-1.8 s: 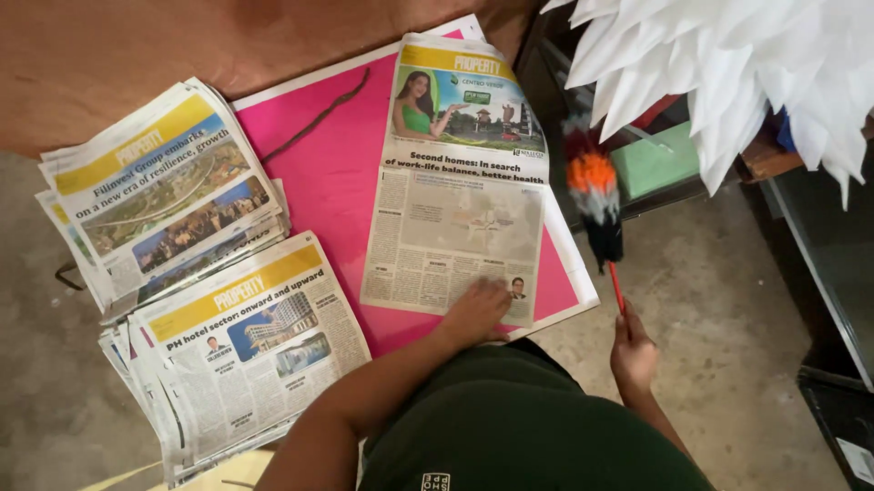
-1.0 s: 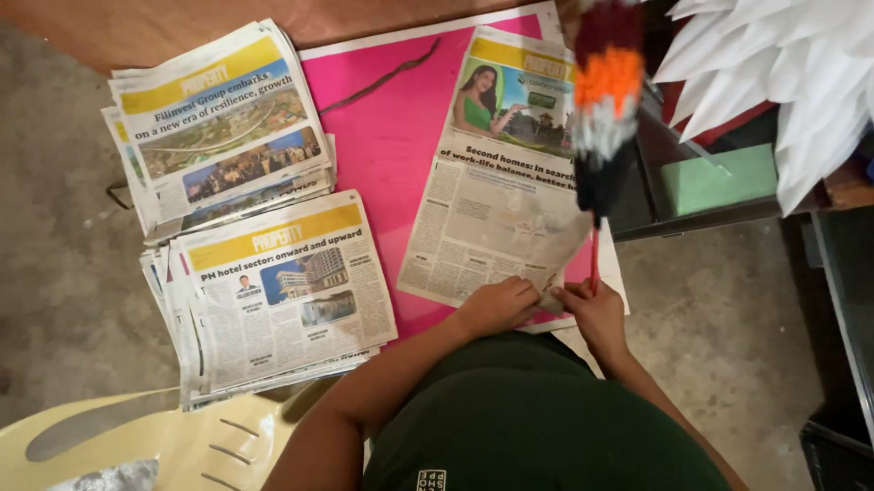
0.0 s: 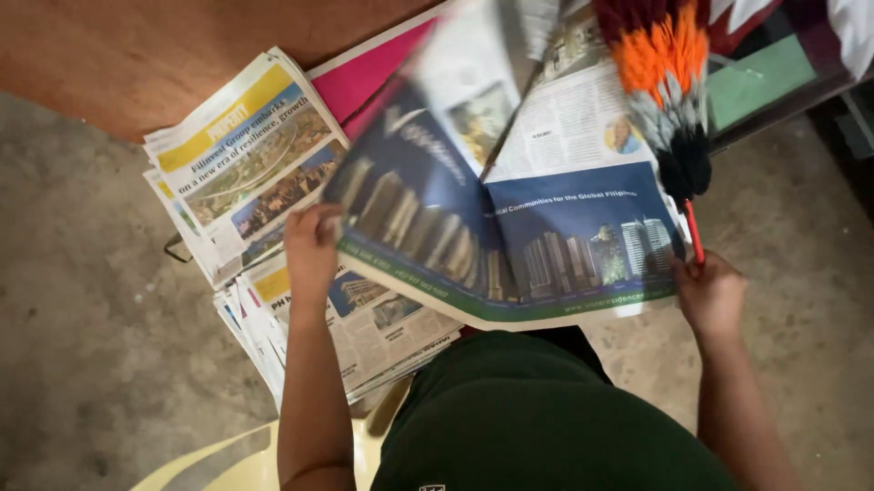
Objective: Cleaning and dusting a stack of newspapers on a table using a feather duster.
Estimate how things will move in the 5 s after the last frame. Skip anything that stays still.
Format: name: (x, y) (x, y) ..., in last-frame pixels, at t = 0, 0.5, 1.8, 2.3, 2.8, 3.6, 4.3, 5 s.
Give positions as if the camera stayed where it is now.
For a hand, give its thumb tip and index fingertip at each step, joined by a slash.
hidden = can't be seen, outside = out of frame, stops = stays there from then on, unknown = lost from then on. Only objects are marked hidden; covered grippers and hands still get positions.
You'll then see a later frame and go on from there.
multicolored feather duster: (669, 109) (669, 118) (599, 136) (368, 243) (639, 66) (651, 135) (566, 90) (641, 76)
"Second homes" Property newspaper: (498, 184) (469, 166) (488, 163) (491, 176) (474, 169) (497, 163) (513, 161) (500, 164)
left hand: (328, 224)/(337, 210) (365, 269)/(343, 275) (362, 293)/(360, 278) (351, 293)/(358, 279) (353, 272)/(351, 275) (364, 258)/(368, 262) (373, 261)/(376, 264) (364, 262)/(366, 262)
right hand: (674, 261)/(694, 274) (644, 275)/(654, 267) (638, 251)/(645, 230) (501, 283)/(478, 264) (632, 197)/(652, 153) (635, 286)/(640, 268) (595, 236)/(607, 206) (647, 219)/(653, 192)

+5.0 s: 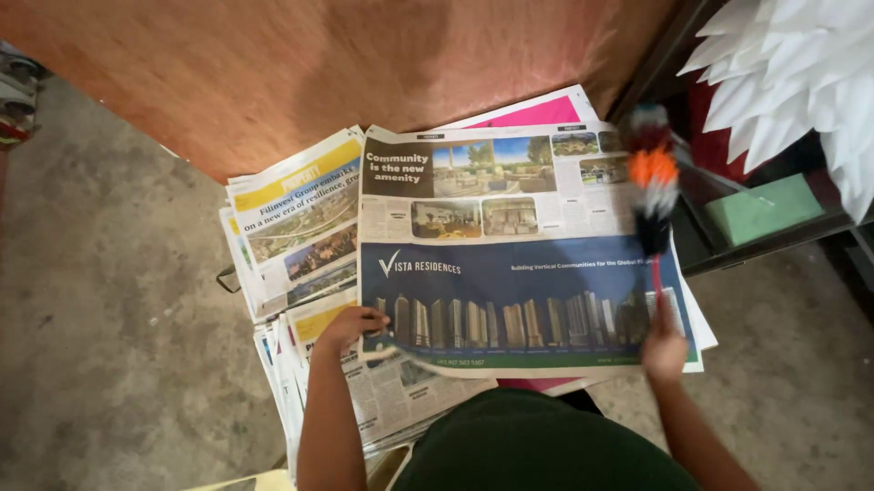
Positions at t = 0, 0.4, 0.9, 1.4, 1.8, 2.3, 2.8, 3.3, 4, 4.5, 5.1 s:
multicolored feather duster: (653, 191) (533, 259) hidden hidden hidden (460, 299) (673, 211) (485, 239) (547, 232) (567, 285) (602, 228)
"Second homes" Property newspaper: (522, 248) (542, 262) (569, 260) (541, 271) (510, 276) (451, 306) (423, 325) (323, 358) (311, 409) (310, 393) (310, 393)
"Filinvest Group" Property newspaper: (300, 221) (300, 221) (300, 221) (300, 221) (300, 221) (300, 221) (300, 221) (300, 221) (300, 221) (320, 221) (415, 254)
left hand: (385, 321)/(386, 321) (447, 282)/(456, 279) (543, 301)/(538, 268) (461, 274)/(452, 264) (442, 268)/(441, 275) (425, 312)/(416, 299) (394, 283)/(398, 257) (321, 432)/(317, 430) (296, 364)/(283, 352) (378, 262)/(365, 240) (457, 305)/(456, 293)
right hand: (657, 317)/(663, 293) (607, 377)/(600, 346) (593, 390)/(594, 407) (574, 381)/(590, 409) (606, 366)/(599, 377) (573, 378)/(568, 358) (683, 360)/(669, 355) (567, 383)/(557, 373) (600, 363)/(590, 366) (620, 419)/(614, 419) (626, 376)/(614, 375)

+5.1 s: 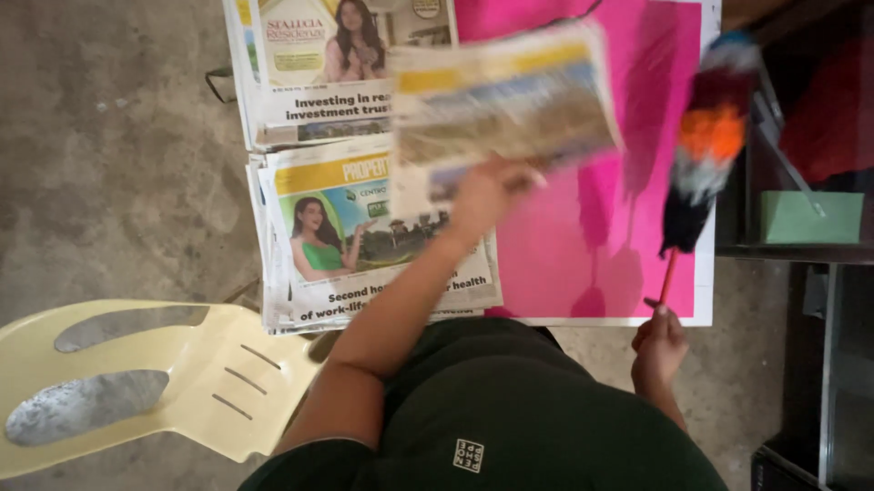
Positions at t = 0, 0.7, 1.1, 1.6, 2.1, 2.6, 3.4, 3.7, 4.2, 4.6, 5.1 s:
multicolored feather duster: (706, 157) (703, 126) (744, 151) (800, 301) (779, 235) (755, 157) (626, 156) (551, 182) (573, 204) (681, 165) (714, 143)
"Filinvest Group" Property newspaper: (503, 120) (545, 215) (547, 216) (620, 183) (546, 202) (551, 201) (551, 201) (551, 201) (548, 206) (562, 198) (548, 197)
blue-banner Business newspaper: hidden (629, 235) (624, 263) (700, 284) (789, 255) (555, 151) (368, 59) stops
left hand: (532, 192)/(536, 178) (552, 253)/(553, 250) (558, 237)/(555, 232) (597, 215)/(607, 222) (559, 312)/(563, 272) (518, 207)/(514, 179) (421, 142)/(372, 115) (484, 225)/(484, 180) (467, 195)/(464, 155) (490, 193)/(483, 176) (446, 187)/(448, 184)
right hand: (661, 308)/(645, 304) (655, 256)/(628, 266) (605, 275)/(634, 277) (714, 304)/(739, 316) (823, 343)/(819, 360) (605, 259)/(630, 272) (557, 305)/(575, 302) (589, 301)/(588, 304) (619, 318)/(621, 319) (613, 289)/(613, 292) (605, 257)/(626, 272)

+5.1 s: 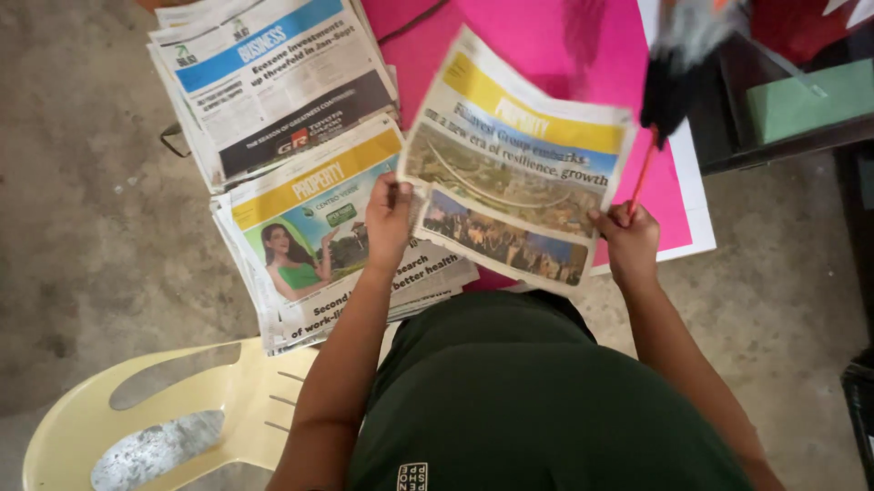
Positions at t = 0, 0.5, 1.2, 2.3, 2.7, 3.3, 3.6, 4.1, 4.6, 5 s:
multicolored feather duster: (683, 55) (712, 66) (854, 63) outside outside outside (824, 95) (657, 15) (394, 167) (689, 39)
"Filinvest Group" Property newspaper: (519, 164) (565, 216) (556, 113) (552, 127) (570, 98) (524, 96) (504, 101) (502, 141) (509, 136) (516, 143)
left hand: (403, 185)/(406, 180) (570, 212)/(564, 136) (419, 111)/(420, 63) (546, 200)/(514, 166) (510, 192)/(500, 184) (465, 186)/(458, 172) (312, 159)/(314, 157) (321, 140)/(304, 139) (378, 209)/(330, 173) (370, 201)/(352, 184)
right hand: (594, 211)/(620, 223) (569, 239)/(610, 257) (664, 217)/(686, 253) (544, 205)/(574, 213) (524, 213)/(560, 217) (537, 204)/(567, 218) (720, 124)/(746, 148) (650, 180)/(648, 158) (524, 249)/(507, 222) (648, 172)/(666, 167)

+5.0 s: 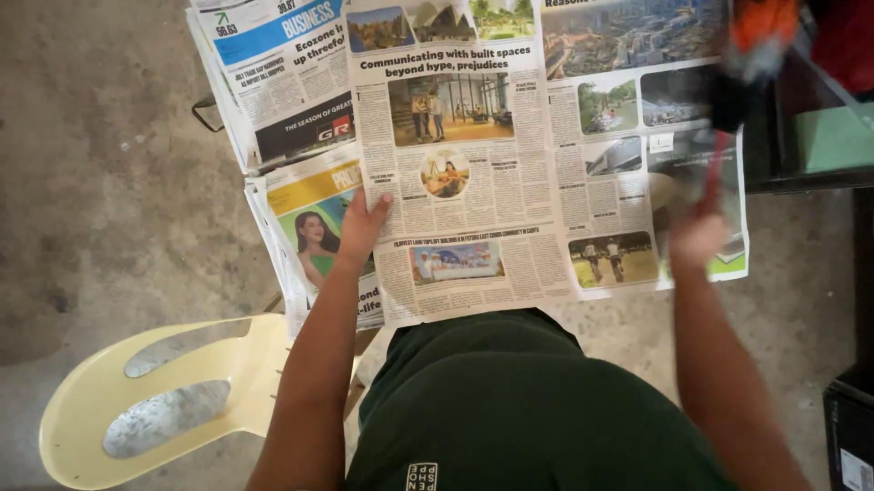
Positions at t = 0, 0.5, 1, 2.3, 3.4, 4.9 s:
multicolored feather duster: (748, 61) (710, 175) (630, 130) (820, 169) (545, 113) hidden
"Filinvest Group" Property newspaper: (549, 153) (567, 155) (564, 164) (551, 170) (587, 133) (565, 148)
left hand: (389, 197)/(372, 176) (397, 178)/(399, 181) (393, 191)/(389, 190) (387, 145)/(390, 131) (503, 181)/(497, 128) (423, 224)/(416, 227)
right hand: (680, 197)/(700, 193) (700, 316)/(711, 294) (656, 254)/(653, 219) (733, 304)/(753, 276) (625, 211)/(609, 184) (644, 223)/(642, 218)

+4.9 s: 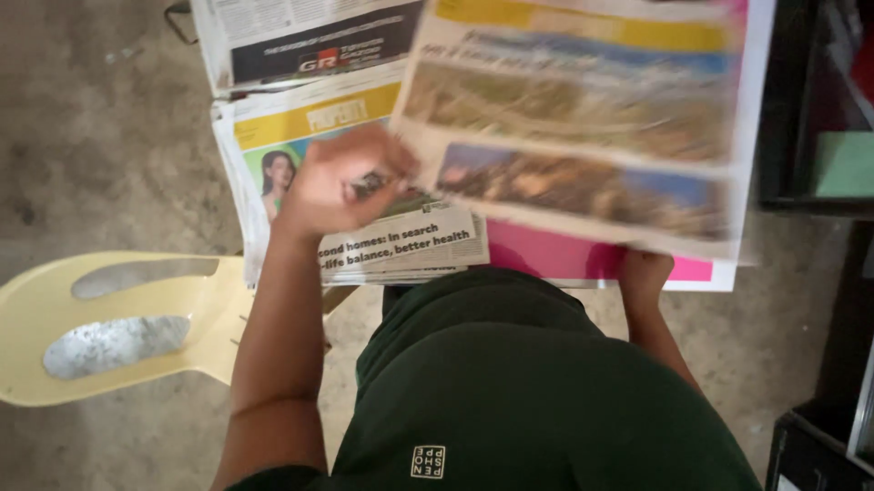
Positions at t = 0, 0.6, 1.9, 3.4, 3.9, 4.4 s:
"Filinvest Group" Property newspaper: (574, 123) (407, 156) (449, 177) (497, 238) hidden hidden
stack of folded newspapers: (348, 191) (348, 191) (428, 184) (559, 194) (534, 190) (566, 171)
left hand: (408, 182)/(400, 183) (322, 215)/(313, 214) (366, 192)/(340, 180) (432, 177)/(413, 89) (430, 173)/(399, 74) (451, 143)/(448, 104)
right hand: (637, 234)/(635, 229) (526, 187)/(539, 169) (529, 200)/(573, 177) (648, 146)/(661, 101) (659, 177)/(664, 133) (666, 199)/(665, 158)

